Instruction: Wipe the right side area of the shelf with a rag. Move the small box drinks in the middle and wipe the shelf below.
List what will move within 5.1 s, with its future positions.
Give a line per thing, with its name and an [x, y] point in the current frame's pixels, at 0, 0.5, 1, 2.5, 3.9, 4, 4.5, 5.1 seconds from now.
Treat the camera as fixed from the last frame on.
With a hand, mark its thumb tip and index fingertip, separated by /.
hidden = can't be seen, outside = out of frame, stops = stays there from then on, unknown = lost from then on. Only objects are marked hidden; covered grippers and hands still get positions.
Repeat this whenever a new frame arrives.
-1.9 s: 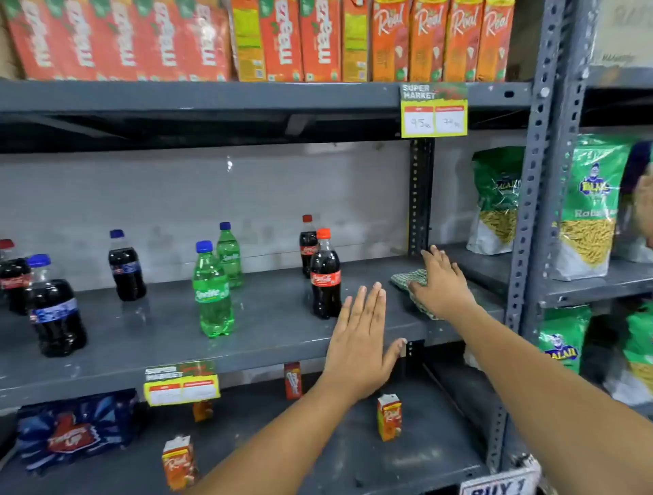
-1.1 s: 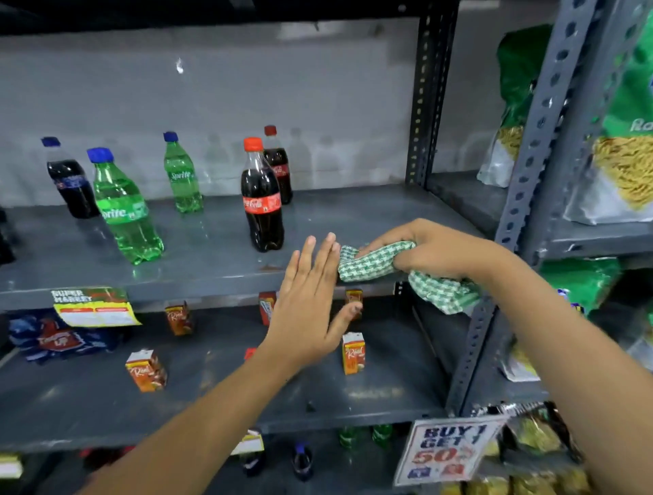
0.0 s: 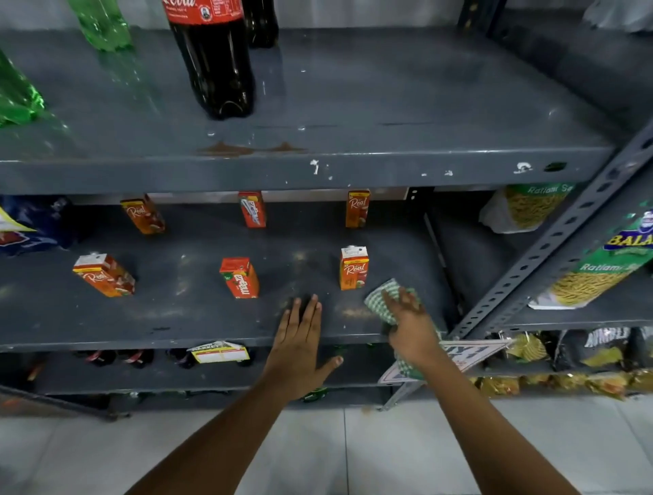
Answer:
green checkered rag: [393, 311] [422, 263] [394, 273] [299, 353] [291, 338] [304, 337] [288, 340] [300, 360]
small red Maaza carton: [240, 278] [240, 278] [240, 278] [240, 278] [240, 278] [231, 295] [233, 289] [240, 290]
left hand: [342, 356]/[319, 302] [337, 376]/[320, 306] [337, 376]/[322, 308] [258, 376]/[241, 324] [225, 342]/[232, 327] [229, 329]/[222, 308] [250, 308]/[231, 283] [266, 301]/[235, 290]
right hand: [398, 329]/[385, 290] [417, 275]/[426, 259] [397, 280]/[377, 263] [303, 355]/[281, 330] [300, 342]/[265, 324] [294, 329]/[270, 312] [290, 351]/[260, 326] [310, 365]/[279, 344]

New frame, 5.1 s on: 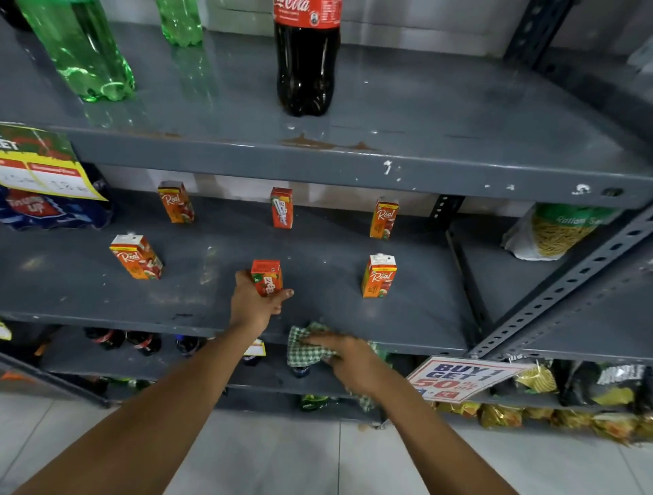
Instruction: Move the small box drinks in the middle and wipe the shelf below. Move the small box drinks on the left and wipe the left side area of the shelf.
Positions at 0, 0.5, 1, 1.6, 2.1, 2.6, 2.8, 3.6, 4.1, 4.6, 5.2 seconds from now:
green checkered rag: [321, 352] [442, 308] [355, 335] [292, 333] [196, 294] [230, 227] [217, 243] [196, 276] [139, 333] [171, 298] [150, 309]
left hand: [291, 292]/[261, 279] [335, 332]/[316, 296] [323, 327]/[317, 296] [209, 361]/[207, 321] [119, 318]/[102, 284] [127, 314]/[109, 272] [127, 311]/[110, 269] [124, 318]/[106, 278] [100, 309]/[108, 277] [108, 311]/[108, 279] [39, 322]/[57, 289]
right hand: [331, 358]/[303, 335] [439, 308]/[447, 286] [355, 354]/[343, 315] [291, 352]/[279, 314] [200, 288]/[195, 255] [230, 233]/[233, 213] [214, 254]/[203, 234] [192, 291]/[182, 270] [136, 338]/[120, 322] [165, 312]/[160, 285] [149, 305]/[138, 285]

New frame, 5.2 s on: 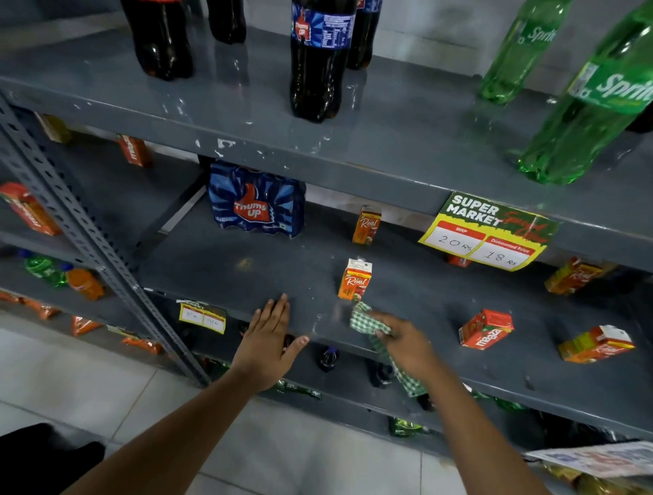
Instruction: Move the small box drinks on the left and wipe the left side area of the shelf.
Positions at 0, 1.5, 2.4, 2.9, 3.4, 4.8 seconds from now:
green checkered rag: [380, 339] [179, 248] [250, 251] [267, 309] [297, 282] [404, 315]
left hand: [304, 338]/[286, 299] [215, 321]/[203, 283] [219, 281]/[211, 254] [230, 282]/[221, 257] [254, 290]/[245, 266] [345, 290]/[338, 272]
right hand: [377, 334]/[365, 312] [198, 249]/[163, 242] [261, 256]/[237, 240] [294, 318]/[249, 294] [300, 272]/[297, 258] [405, 317]/[412, 300]

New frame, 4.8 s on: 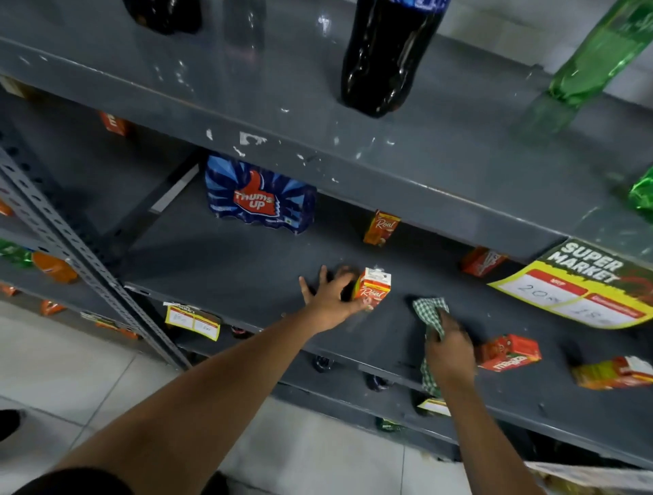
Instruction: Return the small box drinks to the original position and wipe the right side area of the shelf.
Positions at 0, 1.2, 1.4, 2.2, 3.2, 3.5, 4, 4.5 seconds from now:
green checkered rag: [431, 332] [420, 384] [435, 329] [617, 470] [522, 317] [547, 340] [561, 446] outside
small red Maaza carton: [508, 353] [508, 353] [508, 353] [508, 353] [521, 359] [505, 347] [508, 348] [515, 351]
small orange Real juice carton: [371, 288] [380, 291] stops
left hand: [369, 301]/[360, 277] [372, 294]/[369, 282] [374, 302]/[370, 285] [432, 395]/[432, 353] [514, 369]/[501, 338] [495, 355]/[490, 327] [500, 363]/[476, 324] [502, 408]/[506, 397]
right hand: [433, 336]/[441, 315] [414, 373]/[395, 347] [435, 324]/[427, 298] [593, 437]/[579, 418] [519, 342]/[505, 343] [530, 357]/[505, 347] [581, 466]/[529, 445] outside/[619, 486]

